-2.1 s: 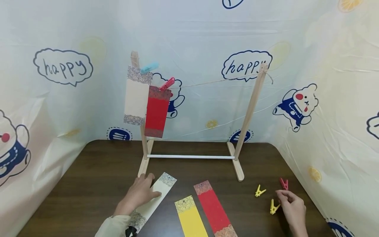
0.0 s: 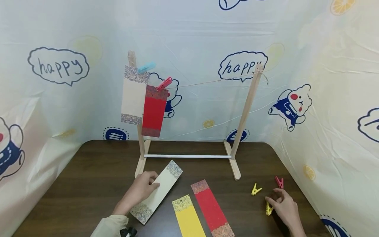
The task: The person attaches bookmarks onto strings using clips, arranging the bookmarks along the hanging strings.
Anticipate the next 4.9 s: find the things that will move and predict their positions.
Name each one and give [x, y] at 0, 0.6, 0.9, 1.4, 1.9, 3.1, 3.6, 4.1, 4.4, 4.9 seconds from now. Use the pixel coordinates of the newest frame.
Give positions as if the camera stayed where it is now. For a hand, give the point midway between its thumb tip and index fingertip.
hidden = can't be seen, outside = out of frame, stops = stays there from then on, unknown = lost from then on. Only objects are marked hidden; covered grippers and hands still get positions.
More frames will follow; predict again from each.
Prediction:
white bookmark: [157, 191] [157, 189] [157, 188] [156, 186] [158, 183] [160, 178] [162, 175] [162, 168] [162, 165] [162, 161]
yellow clip: [269, 209] [268, 207] [269, 201] [271, 194] [273, 191] [271, 191] [263, 183] [259, 166] [255, 160] [252, 155]
left hand: [154, 184] [153, 181] [153, 181] [152, 179] [152, 177] [154, 172] [155, 171] [155, 163] [154, 161] [154, 157]
right hand: [265, 194] [265, 195] [268, 192] [272, 188] [273, 187] [267, 187] [261, 177] [254, 161] [250, 156] [245, 151]

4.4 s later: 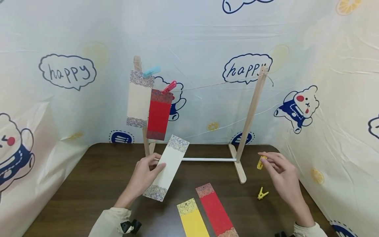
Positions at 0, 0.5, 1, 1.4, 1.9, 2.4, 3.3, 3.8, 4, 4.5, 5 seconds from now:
white bookmark: [167, 168] [167, 164] [167, 159] [168, 152] [171, 145] [178, 136] [181, 120] [183, 120] stops
yellow clip: [261, 163] [257, 158] [249, 148] [240, 141] [231, 130] [224, 114] [198, 83] [190, 83] [189, 83] [190, 83] [191, 87]
left hand: [159, 163] [159, 160] [159, 155] [159, 149] [162, 141] [169, 131] [172, 116] [173, 117] [174, 117] [174, 116] [173, 121]
right hand: [256, 158] [251, 154] [245, 144] [235, 139] [227, 127] [219, 112] [191, 78] [182, 77] [181, 77] [181, 76] [183, 78]

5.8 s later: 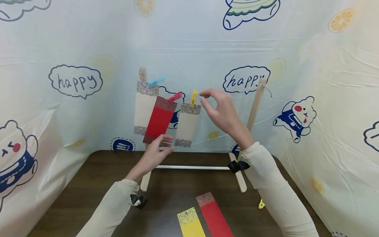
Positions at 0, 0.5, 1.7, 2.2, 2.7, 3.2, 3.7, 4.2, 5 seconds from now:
yellow bookmark: [191, 226] [191, 226] [191, 226] [191, 226] [191, 226] [195, 228] [195, 228] [196, 231] [201, 230]
left hand: [168, 144] [167, 148] [170, 186] [172, 204] [175, 208] [181, 210] [182, 210] [183, 213] [188, 212]
right hand: [194, 97] [201, 107] [233, 174] [253, 193] [262, 195] [257, 200] stops

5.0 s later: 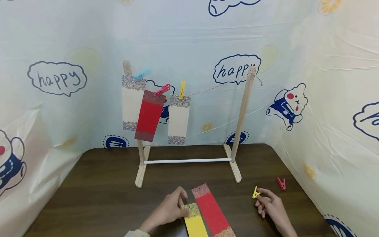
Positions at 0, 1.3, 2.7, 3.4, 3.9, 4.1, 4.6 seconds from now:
yellow bookmark: [195, 224] [189, 211] [189, 209] [186, 199] [186, 191] [185, 187] [188, 177]
yellow clip: [255, 193] [264, 200] [255, 190] [259, 174] [255, 161] [252, 154] [245, 143]
left hand: [183, 207] [178, 187] [176, 185] [175, 175] [178, 167] [178, 163] [179, 153]
right hand: [252, 193] [258, 197] [253, 191] [256, 175] [252, 161] [249, 154] [244, 142]

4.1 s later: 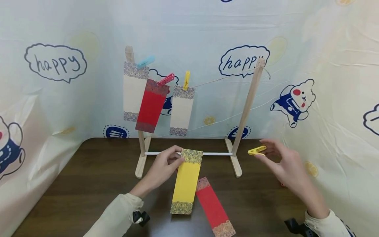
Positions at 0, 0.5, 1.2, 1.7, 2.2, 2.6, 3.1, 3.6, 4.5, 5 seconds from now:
yellow bookmark: [187, 181] [190, 171] [192, 160] [196, 150] [202, 140] [206, 134] [210, 128] [214, 118] [217, 114] [218, 115]
yellow clip: [257, 151] [251, 139] [250, 130] [246, 117] [242, 108] [237, 97] [227, 85] [220, 72] [214, 77] [213, 75]
left hand: [179, 157] [182, 147] [183, 135] [186, 127] [189, 117] [193, 111] [195, 106] [197, 100] [201, 95] [200, 94]
right hand: [253, 150] [249, 138] [246, 130] [241, 117] [239, 108] [232, 97] [221, 82] [214, 65] [206, 69] [206, 65]

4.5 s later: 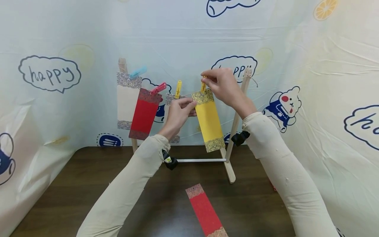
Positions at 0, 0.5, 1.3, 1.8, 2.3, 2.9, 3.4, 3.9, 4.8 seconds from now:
left hand: [192, 102] [192, 101] [192, 100] [192, 98] [191, 98] [188, 109] [186, 119] [184, 128] [184, 152]
right hand: [196, 78] [196, 74] [197, 72] [197, 69] [196, 73] [200, 78] [211, 85] [225, 102] [243, 138]

